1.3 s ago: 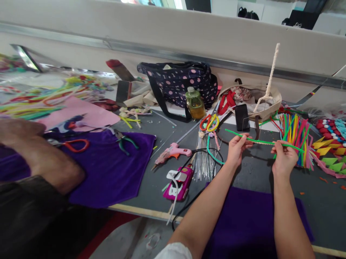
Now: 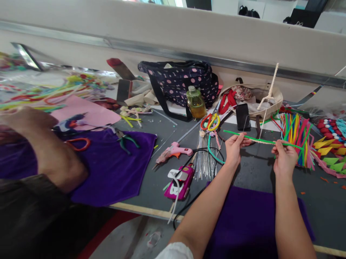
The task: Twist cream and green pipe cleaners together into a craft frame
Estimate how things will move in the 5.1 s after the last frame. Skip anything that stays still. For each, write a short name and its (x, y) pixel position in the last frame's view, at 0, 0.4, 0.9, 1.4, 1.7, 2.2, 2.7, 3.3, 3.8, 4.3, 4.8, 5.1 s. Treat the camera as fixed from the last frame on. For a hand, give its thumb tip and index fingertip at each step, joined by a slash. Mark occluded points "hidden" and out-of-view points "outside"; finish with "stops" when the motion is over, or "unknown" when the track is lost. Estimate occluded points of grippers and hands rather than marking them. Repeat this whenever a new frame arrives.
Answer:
green pipe cleaner: (263, 141) (263, 142) (259, 141) (259, 141) (259, 141) (261, 141) (261, 143) (264, 145) (261, 145) (261, 132) (259, 128) (258, 128)
cream-wrapped wire frame: (269, 99) (266, 103) (261, 114) (263, 112) (263, 110) (264, 112) (262, 115) (256, 112) (254, 110) (241, 104) (236, 104) (236, 103)
left hand: (244, 133)/(246, 135) (242, 133)/(246, 135) (242, 133)/(244, 134) (243, 133)/(244, 135) (243, 134)/(245, 135) (244, 135)/(246, 136) (245, 139)/(246, 133) (251, 140)/(248, 137) (257, 144)/(250, 138) (250, 138)/(242, 133) (247, 137)/(240, 132) (247, 137)/(239, 132)
right hand: (278, 140)/(279, 142) (276, 141)/(278, 142) (276, 141)/(275, 142) (277, 141)/(275, 143) (275, 142)/(276, 142) (277, 142)/(277, 142) (278, 143)/(279, 143) (277, 143)/(278, 140) (277, 142)/(281, 136) (334, 161)/(330, 159) (311, 161)/(309, 157) (310, 158)/(307, 156)

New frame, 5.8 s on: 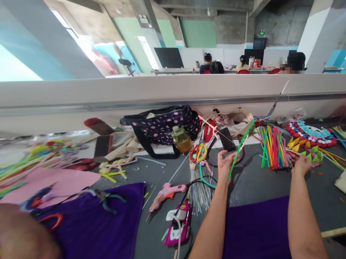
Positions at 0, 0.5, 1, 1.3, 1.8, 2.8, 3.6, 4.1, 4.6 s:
green pipe cleaner: (240, 147) (240, 148) (239, 148) (242, 149) (244, 145) (238, 146) (250, 150) (251, 151) (252, 152)
cream-wrapped wire frame: (217, 132) (218, 131) (215, 131) (217, 130) (222, 129) (210, 134) (224, 130) (227, 127) (228, 131)
long cream pipe cleaner: (295, 153) (298, 153) (275, 134) (254, 142) (257, 145) (279, 156) (278, 183) stops
left hand: (232, 156)/(227, 153) (232, 156)/(227, 153) (232, 155)/(227, 152) (235, 156)/(230, 153) (236, 156)/(232, 154) (228, 154)/(224, 152) (239, 157)/(238, 154) stops
right hand: (301, 154)/(297, 154) (311, 154)/(310, 156) (264, 155)/(261, 153) (244, 161)/(245, 159) (251, 157)/(252, 158) (273, 151)/(274, 149) (249, 159)/(249, 157) stops

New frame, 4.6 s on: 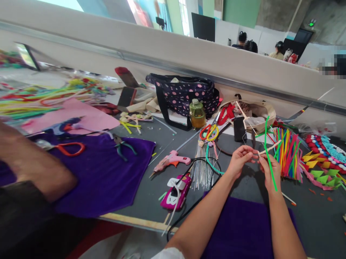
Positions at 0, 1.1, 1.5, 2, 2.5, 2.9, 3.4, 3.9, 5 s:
green pipe cleaner: (267, 153) (267, 153) (267, 154) (270, 155) (269, 156) (267, 155) (266, 154) (266, 152) (254, 153)
cream-wrapped wire frame: (248, 122) (250, 119) (247, 122) (252, 122) (253, 122) (250, 122) (248, 122) (236, 128) (218, 151)
long cream pipe cleaner: (286, 197) (286, 197) (285, 197) (288, 201) (287, 201) (291, 207) (291, 206) (297, 211) (284, 172)
left hand: (253, 153)/(252, 151) (255, 154)/(253, 153) (257, 156)/(255, 154) (260, 160)/(258, 158) (258, 157)/(255, 156) (255, 154)/(253, 154) (254, 154)/(251, 152) (248, 155)/(252, 153) (255, 159)/(252, 158)
right hand: (260, 158)/(259, 157) (260, 157)/(258, 156) (261, 155)/(258, 157) (261, 155)/(260, 160) (260, 156)/(258, 158) (259, 157)/(258, 158) (259, 159)/(258, 159) (263, 160)/(262, 162) (268, 158)/(269, 157)

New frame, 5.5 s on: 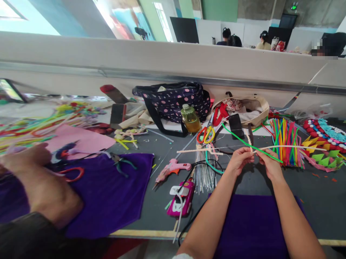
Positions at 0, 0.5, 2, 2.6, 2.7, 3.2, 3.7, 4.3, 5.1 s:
green pipe cleaner: (251, 146) (250, 146) (249, 149) (249, 149) (248, 149) (248, 149) (247, 150) (244, 147) (244, 146)
cream-wrapped wire frame: (214, 150) (212, 159) (216, 170) (216, 169) (216, 169) (215, 166) (216, 168) (213, 167) (213, 166)
long cream pipe cleaner: (278, 147) (277, 143) (278, 140) (288, 137) (287, 137) (282, 140) (286, 145) (287, 166) (283, 193)
right hand: (257, 151)/(257, 152) (256, 151)/(256, 154) (255, 155)/(255, 158) (256, 154)/(254, 156) (256, 154)/(254, 156) (256, 151)/(256, 155) (255, 153)/(254, 156) (252, 156)/(250, 158) (252, 155)/(251, 155)

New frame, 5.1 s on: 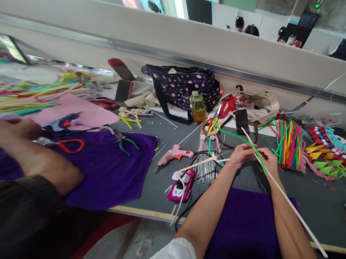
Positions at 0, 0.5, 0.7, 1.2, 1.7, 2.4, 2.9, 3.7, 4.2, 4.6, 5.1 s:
green pipe cleaner: (250, 143) (250, 144) (250, 145) (250, 144) (250, 145) (251, 141) (251, 144) (252, 146) (271, 139) (272, 136) (271, 146)
cream-wrapped wire frame: (216, 158) (215, 157) (215, 157) (217, 159) (217, 160) (219, 159) (221, 167) (222, 169) (236, 142) (237, 143) (248, 178)
long cream pipe cleaner: (284, 194) (249, 194) (248, 192) (251, 193) (253, 196) (243, 187) (242, 187) (235, 190) (242, 154) (243, 162) (277, 197)
left hand: (257, 151)/(256, 147) (258, 154)/(257, 147) (259, 155)/(256, 150) (259, 156)/(256, 151) (259, 156)/(258, 151) (258, 151)/(256, 147) (258, 152)/(257, 150) (259, 155)/(259, 151) (253, 151)/(253, 141) (251, 143)/(248, 134) (257, 158)/(260, 153)
right hand: (257, 152)/(255, 152) (258, 153)/(255, 154) (258, 153)/(256, 155) (258, 151)/(256, 155) (258, 150)/(255, 154) (258, 152)/(258, 151) (259, 153)/(256, 152) (259, 151)/(259, 152) (273, 146)/(273, 150) (274, 148)/(274, 145) (281, 150)/(282, 155)

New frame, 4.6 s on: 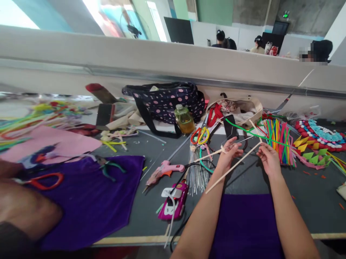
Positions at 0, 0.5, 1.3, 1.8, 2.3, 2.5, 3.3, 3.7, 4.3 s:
green pipe cleaner: (258, 136) (259, 145) (246, 151) (245, 151) (244, 154) (243, 154) (244, 143) (243, 142) (249, 146)
cream-wrapped wire frame: (226, 148) (242, 181) (237, 193) (239, 193) (242, 199) (240, 201) (240, 205) (239, 204) (239, 207)
long cream pipe cleaner: (235, 166) (272, 195) (261, 195) (261, 195) (263, 198) (256, 199) (253, 205) (253, 199) (256, 202)
left hand: (239, 147)/(236, 138) (246, 160)/(250, 154) (233, 144)/(234, 147) (233, 145)/(232, 148) (236, 151)/(236, 150) (241, 156)/(242, 152) (244, 155)/(243, 155) (243, 153)/(241, 154) (244, 157)/(245, 158)
right hand: (262, 147)/(262, 144) (269, 148)/(271, 152) (257, 150)/(257, 154) (260, 148)/(258, 151) (255, 154)/(256, 156) (251, 155)/(253, 157) (249, 159)/(247, 161) (247, 158)/(247, 160) (247, 155)/(251, 158)

